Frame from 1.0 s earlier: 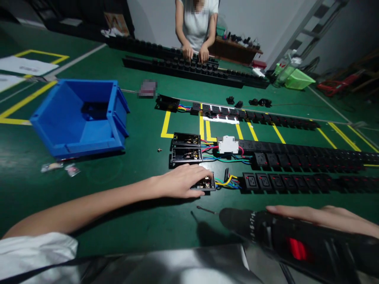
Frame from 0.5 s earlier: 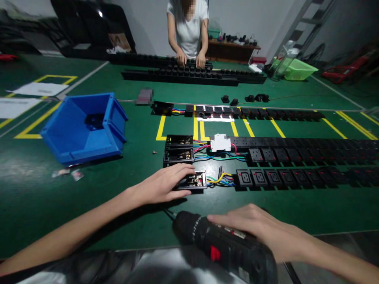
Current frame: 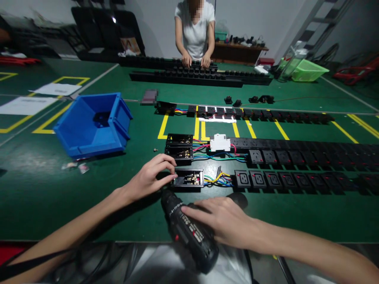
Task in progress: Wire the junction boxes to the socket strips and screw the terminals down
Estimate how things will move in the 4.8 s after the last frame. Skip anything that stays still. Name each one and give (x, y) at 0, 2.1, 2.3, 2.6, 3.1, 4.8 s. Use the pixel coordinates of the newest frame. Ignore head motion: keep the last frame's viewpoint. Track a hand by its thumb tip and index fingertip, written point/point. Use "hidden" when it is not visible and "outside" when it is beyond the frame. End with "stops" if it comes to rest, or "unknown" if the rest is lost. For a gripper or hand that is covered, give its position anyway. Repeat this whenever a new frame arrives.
black cordless drill: (192, 229) (178, 212) stops
red-outlined socket strip with junction box: (290, 181) (280, 168) (289, 171) (286, 169) (286, 171) (272, 146)
socket strip with white breaker: (290, 159) (290, 159) (290, 159) (290, 159) (291, 156) (278, 135)
plain black socket strip: (287, 146) (287, 146) (287, 146) (287, 146) (287, 146) (282, 129)
black junction box: (179, 140) (179, 140) (179, 140) (179, 140) (178, 140) (180, 128)
left hand: (174, 175)/(173, 175) (197, 185)/(204, 171) (196, 181)/(203, 169) (191, 179)/(198, 167) (197, 182)/(199, 148) (194, 159)/(197, 133)

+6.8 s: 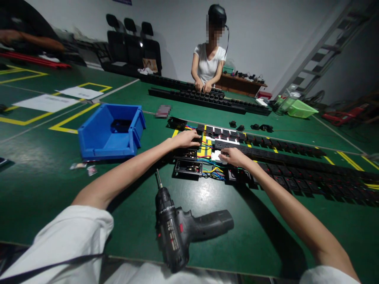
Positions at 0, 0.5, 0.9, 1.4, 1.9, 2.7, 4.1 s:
black junction box: (189, 140) (191, 140) (191, 139) (191, 137) (189, 137) (179, 131) (172, 137)
left hand: (200, 145)/(201, 138) (197, 147)/(201, 138) (197, 145)/(201, 138) (201, 138)/(200, 140) (199, 136)/(196, 142) (186, 137)/(190, 127) (195, 147)/(194, 144)
right hand: (220, 155)/(222, 155) (235, 155)/(234, 143) (235, 149)/(234, 146) (234, 140)/(240, 150) (232, 140)/(238, 152) (235, 143)/(237, 145) (197, 146)/(198, 144)

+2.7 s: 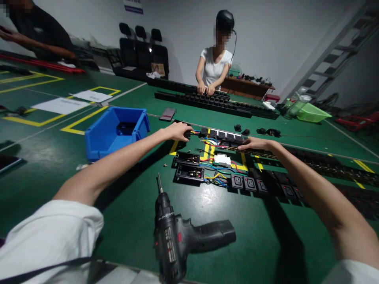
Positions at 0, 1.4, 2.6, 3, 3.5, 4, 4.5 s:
plain black socket strip: (293, 160) (289, 163) (286, 165) stops
black junction box: (182, 134) (175, 141) stops
left hand: (188, 141)/(194, 131) (198, 151)/(197, 148) (180, 149)/(179, 148) (220, 167)/(221, 167) (189, 161)/(193, 160) (159, 143)/(163, 145) (162, 145)/(165, 144)
right hand: (239, 148)/(242, 150) (199, 151)/(201, 148) (211, 140)/(210, 143) (209, 151)/(209, 161) (203, 194)/(217, 203) (159, 162)/(158, 162) (169, 155)/(164, 150)

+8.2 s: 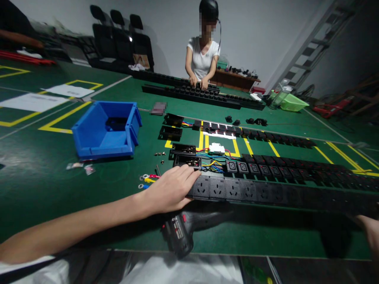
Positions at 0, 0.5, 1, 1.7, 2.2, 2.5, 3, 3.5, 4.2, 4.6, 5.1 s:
black cordless drill: (182, 227) (182, 227) (182, 227) (182, 227) (182, 227) (174, 228) (130, 233) (114, 224) (117, 221) stops
plain black socket strip: (278, 195) (278, 193) (284, 192) (295, 195) (295, 193) (294, 193) (287, 192) (285, 191) (288, 190) stops
black junction box: (171, 133) (171, 133) (171, 133) (171, 133) (171, 133) (171, 133) (171, 133) (171, 133) (175, 131) (175, 125) (184, 178)
left hand: (193, 194)/(201, 175) (195, 192)/(200, 176) (202, 188)/(206, 174) (219, 196)/(221, 177) (233, 235)/(239, 219) (225, 231)/(225, 220) (189, 223)/(191, 222) (181, 213)/(185, 208) (183, 138)/(181, 128) (182, 131)/(180, 121) (188, 185)/(195, 168)

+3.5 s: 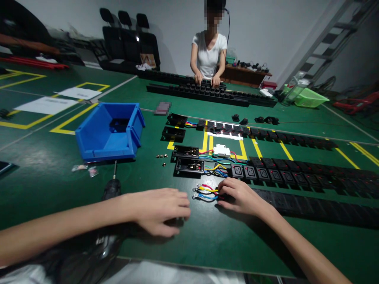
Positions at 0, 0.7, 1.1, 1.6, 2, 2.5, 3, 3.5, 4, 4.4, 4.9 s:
black cordless drill: (108, 235) (114, 229) stops
plain black socket strip: (301, 205) (304, 205) (306, 206) (306, 207) (306, 207) (308, 209) (306, 209) (297, 202) (292, 199) (290, 197) (286, 196)
black junction box: (173, 135) (178, 132) (177, 126) (184, 184) (183, 191) (181, 191) (191, 196) stops
left hand: (179, 224)/(184, 219) (185, 139)/(184, 129) (184, 133)/(182, 122) (188, 192)/(196, 173) (188, 202)/(191, 185) (179, 202)/(185, 184) (191, 208)/(195, 187) (186, 206)/(191, 188) stops

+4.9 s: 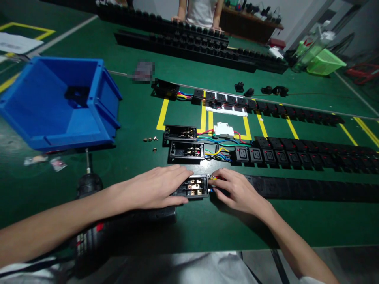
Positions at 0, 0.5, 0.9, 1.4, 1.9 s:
right hand: (215, 190)/(208, 184) (214, 193)/(213, 188) (216, 195)/(216, 191) (215, 192)/(210, 186) (219, 189)/(209, 185)

